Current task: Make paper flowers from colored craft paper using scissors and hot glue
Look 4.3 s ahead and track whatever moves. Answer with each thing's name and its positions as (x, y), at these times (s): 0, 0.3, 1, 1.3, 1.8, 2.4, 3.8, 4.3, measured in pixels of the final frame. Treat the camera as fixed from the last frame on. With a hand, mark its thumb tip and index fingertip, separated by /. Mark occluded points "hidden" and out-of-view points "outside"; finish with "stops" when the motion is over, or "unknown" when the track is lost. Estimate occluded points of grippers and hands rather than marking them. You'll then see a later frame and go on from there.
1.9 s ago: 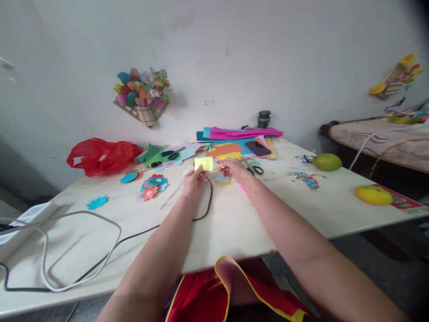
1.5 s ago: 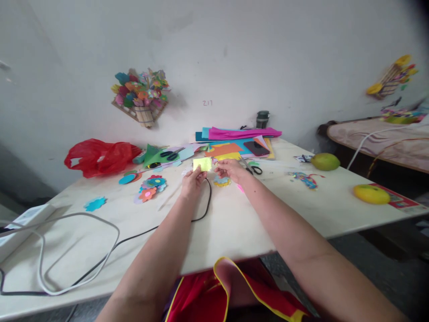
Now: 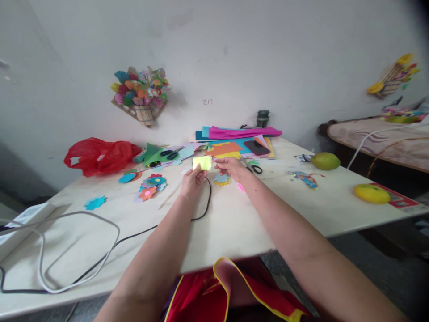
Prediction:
yellow paper sheet: (202, 163) (202, 163) (206, 164) (213, 160) (220, 166) stops
right hand: (216, 165)/(216, 162) (214, 162)/(218, 165) (214, 161)/(219, 166) (220, 157)/(224, 161) (228, 159)/(227, 162) (222, 160)/(225, 165) (217, 160)/(219, 161) (222, 157)/(223, 161)

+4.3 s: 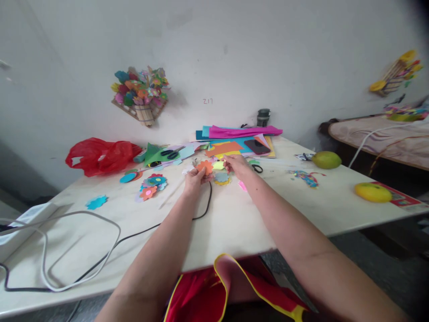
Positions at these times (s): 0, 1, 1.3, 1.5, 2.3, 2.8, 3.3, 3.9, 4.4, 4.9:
right hand: (223, 156)/(223, 160) (220, 158)/(220, 160) (220, 151)/(224, 163) (217, 156)/(222, 164) (221, 151)/(224, 164) (219, 156)/(222, 164) (217, 163)/(220, 166) (216, 164)/(216, 163) (214, 160)/(218, 165) (215, 159)/(218, 165)

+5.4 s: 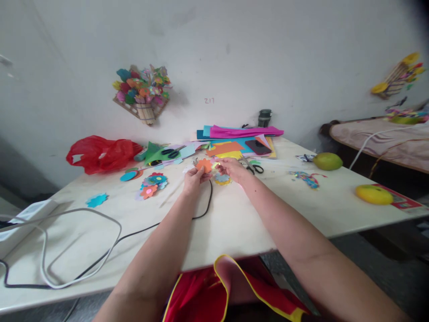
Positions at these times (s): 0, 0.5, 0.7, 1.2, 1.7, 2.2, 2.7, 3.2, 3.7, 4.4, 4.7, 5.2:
orange paper flower: (204, 166) (204, 166) (203, 165) (196, 163) (192, 165) (185, 163) (178, 159) (163, 151) (191, 167) (194, 171) (194, 170) (194, 167)
white hot glue gun: (188, 169) (188, 169) (188, 169) (188, 169) (188, 169) (188, 169) (192, 169) (194, 153) (213, 150) (211, 160) (210, 161) (212, 153)
left hand: (207, 166)/(205, 170) (206, 166)/(205, 169) (206, 166)/(204, 169) (197, 163)/(197, 166) (192, 166)/(192, 166) (186, 164)/(184, 166) (179, 160)/(175, 162) (163, 154)/(161, 154) (191, 168)/(190, 169) (195, 173)/(196, 171) stops
right hand: (219, 163)/(215, 162) (215, 161)/(220, 165) (217, 164)/(216, 163) (215, 161)/(218, 166) (211, 167)/(212, 169) (210, 171)/(209, 172) (198, 175)/(197, 169) (206, 158)/(199, 149) (213, 162)/(217, 163) (211, 170)/(219, 173) (210, 170)/(218, 173) (211, 161)/(220, 169)

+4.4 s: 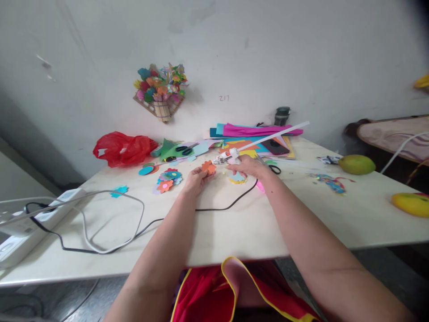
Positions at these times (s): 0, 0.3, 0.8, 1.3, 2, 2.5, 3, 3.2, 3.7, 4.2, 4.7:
right hand: (226, 168)/(234, 171) (225, 168)/(233, 171) (227, 159)/(235, 167) (226, 161)/(235, 169) (225, 166)/(233, 170) stops

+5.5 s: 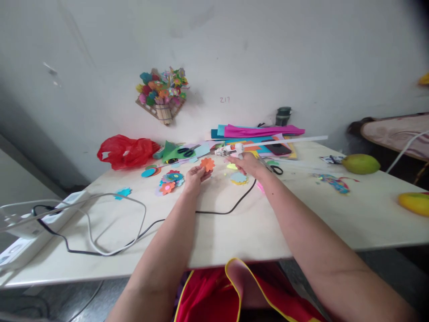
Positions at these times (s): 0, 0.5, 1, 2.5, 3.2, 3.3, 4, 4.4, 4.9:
orange paper flower: (207, 165) (197, 159) (191, 154) (210, 163) (214, 165) (214, 165) (213, 165) (215, 167) (216, 167)
white hot glue gun: (231, 149) (227, 152) (210, 172) (214, 179) stops
small yellow paper circle: hidden hidden hidden hidden (225, 160) (225, 160) (223, 162) (219, 162) (217, 164)
left hand: (207, 166)/(204, 168) (196, 161)/(194, 164) (190, 157)/(187, 160) (209, 165)/(204, 166) (213, 166)/(209, 168) (213, 166)/(209, 168) (212, 167)/(208, 168) (213, 168)/(212, 169) (214, 169)/(213, 169)
right hand: (227, 158)/(236, 165) (223, 160)/(229, 165) (216, 178)/(212, 170) (223, 167)/(222, 169) (224, 158)/(225, 160) (225, 156)/(225, 160) (223, 160)/(223, 160) (219, 162)/(220, 163) (218, 164)/(216, 164)

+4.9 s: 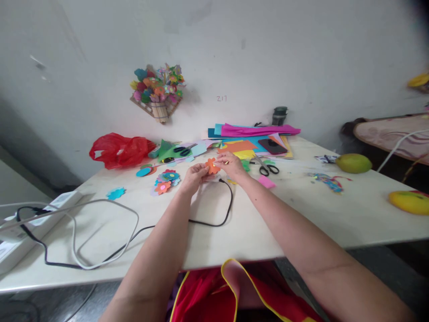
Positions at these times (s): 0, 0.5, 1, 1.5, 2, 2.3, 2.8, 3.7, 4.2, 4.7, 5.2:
right hand: (214, 163)/(213, 164) (215, 164)/(213, 164) (215, 164)/(214, 163) (214, 165)/(213, 166) (217, 157)/(216, 159) (214, 163)/(217, 166) (213, 166)/(221, 170) (214, 167)/(218, 171) stops

